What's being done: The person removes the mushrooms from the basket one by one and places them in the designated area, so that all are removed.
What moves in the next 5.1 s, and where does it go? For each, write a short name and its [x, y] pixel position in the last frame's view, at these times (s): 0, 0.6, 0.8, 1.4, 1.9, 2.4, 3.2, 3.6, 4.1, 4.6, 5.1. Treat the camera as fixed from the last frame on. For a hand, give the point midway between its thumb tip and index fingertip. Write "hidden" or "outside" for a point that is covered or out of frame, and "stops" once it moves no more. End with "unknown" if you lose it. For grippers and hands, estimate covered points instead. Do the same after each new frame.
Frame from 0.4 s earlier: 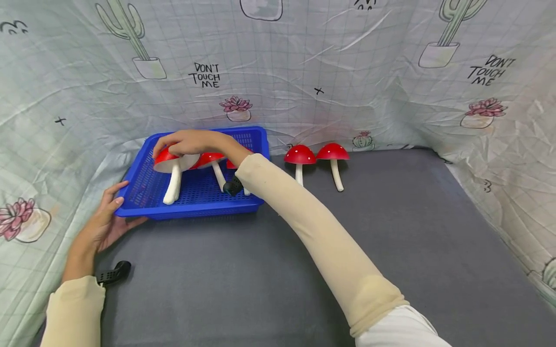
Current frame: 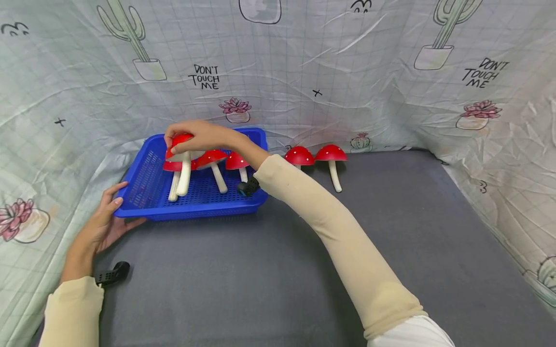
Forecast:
red-capped toy mushroom: [185, 154] [219, 145] [232, 142] [265, 144] [282, 148] [295, 150] [321, 154] [331, 155] [338, 153] [354, 157] [362, 159]
right hand: [168, 150] [204, 138] [218, 137] [251, 138] [269, 141] [284, 144] [310, 149] [322, 148] [328, 145] [343, 150] [350, 151]

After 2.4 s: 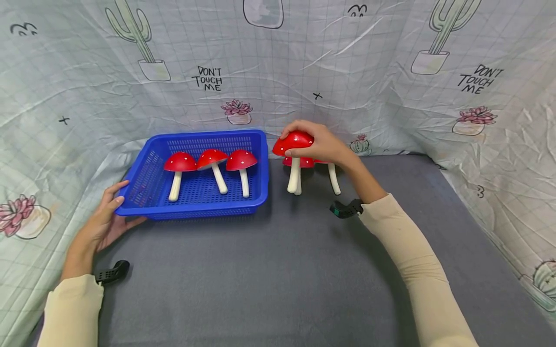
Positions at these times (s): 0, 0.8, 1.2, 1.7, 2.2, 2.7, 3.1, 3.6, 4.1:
red-capped toy mushroom: [295, 150] [319, 155] [330, 156] [337, 154] [352, 158] [360, 160] [363, 159] stops
right hand: [284, 144] [309, 150] [321, 149] [327, 146] [341, 152] [349, 152] [352, 151] stops

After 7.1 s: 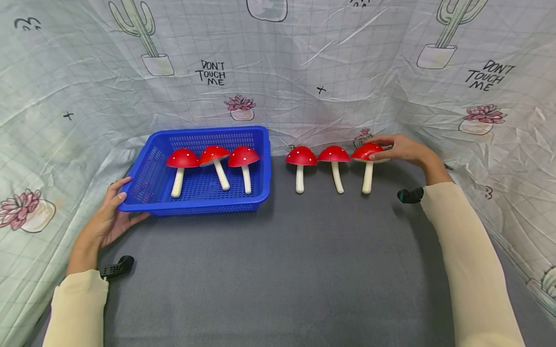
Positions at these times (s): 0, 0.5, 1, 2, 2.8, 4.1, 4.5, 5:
right hand: [367, 150] [366, 150] [363, 153] [365, 154] [364, 148] [313, 140] [285, 147] [258, 146]

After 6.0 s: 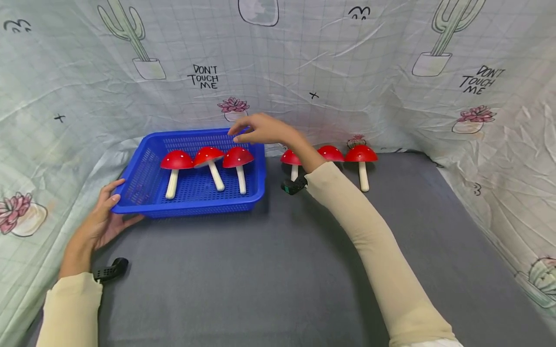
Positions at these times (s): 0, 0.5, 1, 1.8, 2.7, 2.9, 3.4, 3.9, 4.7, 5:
red-capped toy mushroom: [239, 163] [239, 163] [239, 163] [239, 162] [233, 158] [232, 155] [229, 153] [233, 151] [234, 146] [239, 148]
right hand: [230, 139] [219, 135] [219, 145] [224, 160] [221, 154] [221, 150] [219, 150] [226, 148] [215, 141] [221, 145]

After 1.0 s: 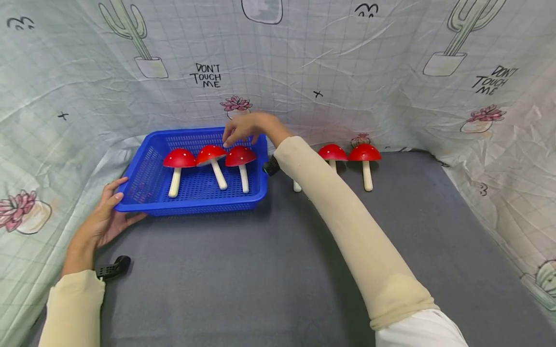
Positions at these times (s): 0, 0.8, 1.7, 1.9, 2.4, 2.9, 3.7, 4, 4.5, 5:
red-capped toy mushroom: [242, 162] [241, 162] [235, 158] [234, 155] [232, 153] [235, 152] [236, 146] [241, 148] [253, 147] [264, 151]
right hand: [222, 145] [227, 160] [223, 154] [223, 150] [221, 150] [228, 148] [217, 141] [223, 145] [238, 142] [250, 145]

